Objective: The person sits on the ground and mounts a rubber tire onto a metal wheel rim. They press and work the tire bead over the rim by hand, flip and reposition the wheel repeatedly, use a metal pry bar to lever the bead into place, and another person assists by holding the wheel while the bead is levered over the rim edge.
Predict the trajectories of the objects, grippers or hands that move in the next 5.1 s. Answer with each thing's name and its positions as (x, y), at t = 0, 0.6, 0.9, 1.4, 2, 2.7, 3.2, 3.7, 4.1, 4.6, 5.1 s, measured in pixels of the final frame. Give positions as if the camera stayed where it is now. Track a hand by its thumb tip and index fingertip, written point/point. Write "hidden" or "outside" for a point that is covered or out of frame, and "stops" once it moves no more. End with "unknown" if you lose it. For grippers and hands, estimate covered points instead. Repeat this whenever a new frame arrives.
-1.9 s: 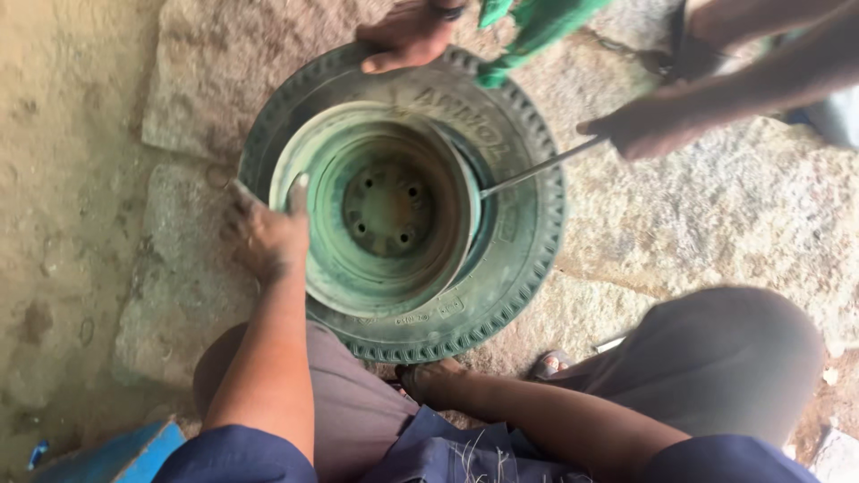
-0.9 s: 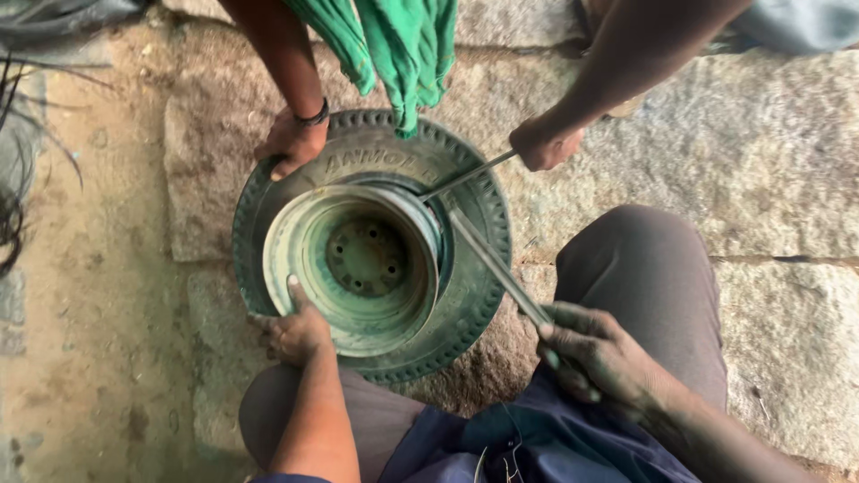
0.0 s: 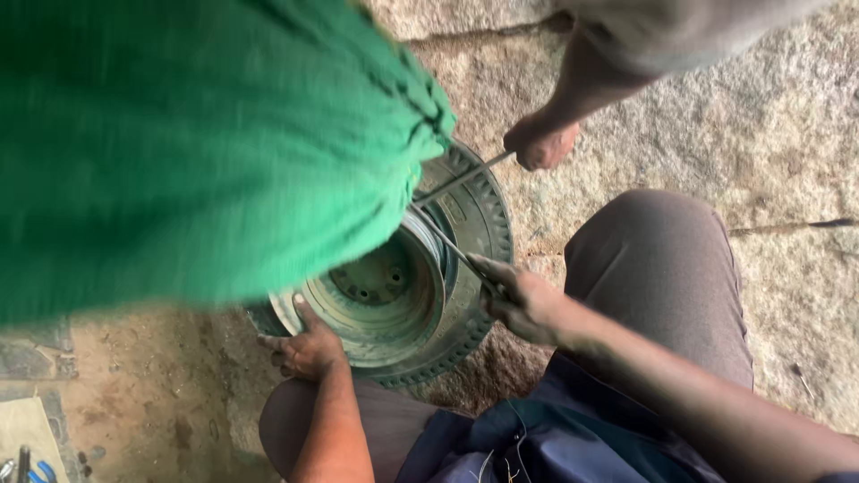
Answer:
metal pry bar: (459, 254) (431, 214) (432, 199) (407, 203) (416, 197) (425, 191) (427, 190) (422, 191) (417, 194) (404, 217) (429, 223)
metal wheel rim with rubber tire: (365, 279) (372, 284) (367, 279) (360, 270) (371, 267) stops
left hand: (304, 300)/(261, 341) (306, 307)/(267, 341) (299, 295)/(259, 340) (299, 291)/(254, 337) (304, 288)/(261, 332) (309, 284)/(264, 329) (307, 282)/(263, 327) (308, 282)/(263, 324) stops
right hand: (479, 300)/(465, 252) (434, 212)/(428, 200) (432, 211)/(431, 207) (427, 213)/(424, 201) (435, 203)/(450, 180) (442, 179)/(462, 169) (443, 177)/(462, 170) (439, 178)/(458, 167) (438, 179)/(464, 172) (431, 240)/(430, 224) (435, 251)/(451, 223)

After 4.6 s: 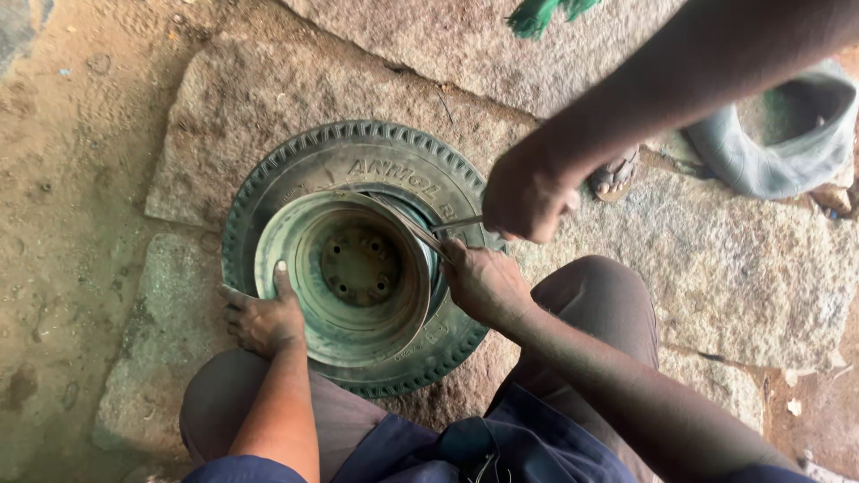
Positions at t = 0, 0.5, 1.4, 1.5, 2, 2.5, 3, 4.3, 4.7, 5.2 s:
metal pry bar: (427, 237) (440, 252) (441, 234) (441, 236) (437, 237) (441, 245) (434, 245) stops
left hand: (284, 266)/(216, 292) (287, 264)/(219, 287) (289, 246)/(239, 275) (291, 244)/(219, 265) (290, 250)/(221, 270) (288, 261)/(240, 293) (289, 261)/(218, 281) stops
right hand: (446, 266)/(447, 252) (439, 277)/(457, 259) (452, 250)/(458, 244) (450, 249)/(456, 240) (445, 253)/(452, 250) (445, 259)/(453, 258) stops

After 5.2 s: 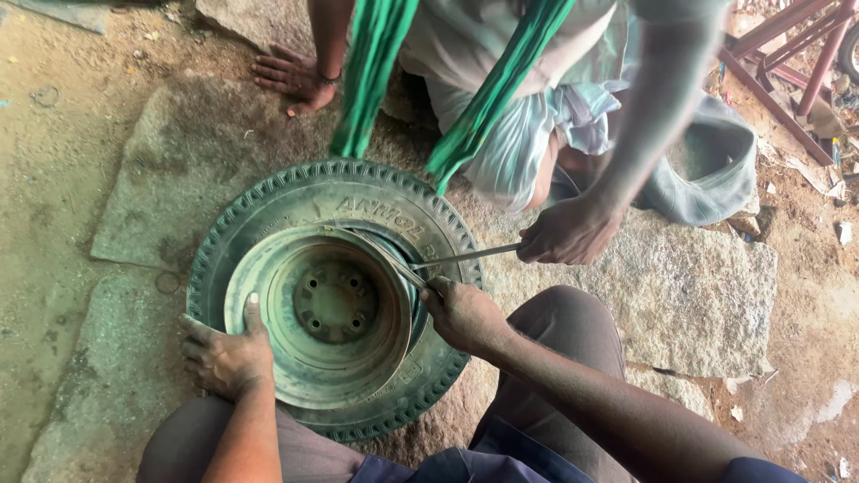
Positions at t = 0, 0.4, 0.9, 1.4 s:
right hand: (423, 293)/(431, 292) (423, 290)/(429, 290) (428, 285)/(436, 289) (430, 301)/(437, 311)

